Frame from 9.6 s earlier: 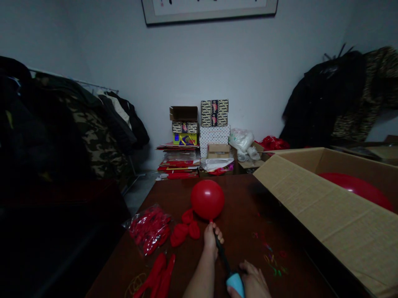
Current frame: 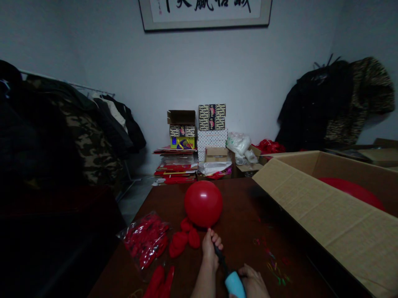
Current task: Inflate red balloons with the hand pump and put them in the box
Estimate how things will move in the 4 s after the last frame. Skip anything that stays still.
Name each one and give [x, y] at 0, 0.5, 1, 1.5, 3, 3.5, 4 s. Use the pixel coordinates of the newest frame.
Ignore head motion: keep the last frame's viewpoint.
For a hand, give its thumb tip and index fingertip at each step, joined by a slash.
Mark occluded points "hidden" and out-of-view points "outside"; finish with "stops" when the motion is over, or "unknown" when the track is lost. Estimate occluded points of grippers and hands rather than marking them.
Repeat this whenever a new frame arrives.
blue and black hand pump: [234, 282] [229, 276] [233, 284] [237, 290] [240, 296] [245, 297] [233, 283]
right hand: [237, 292]/[237, 285] [231, 287]/[234, 275] unknown

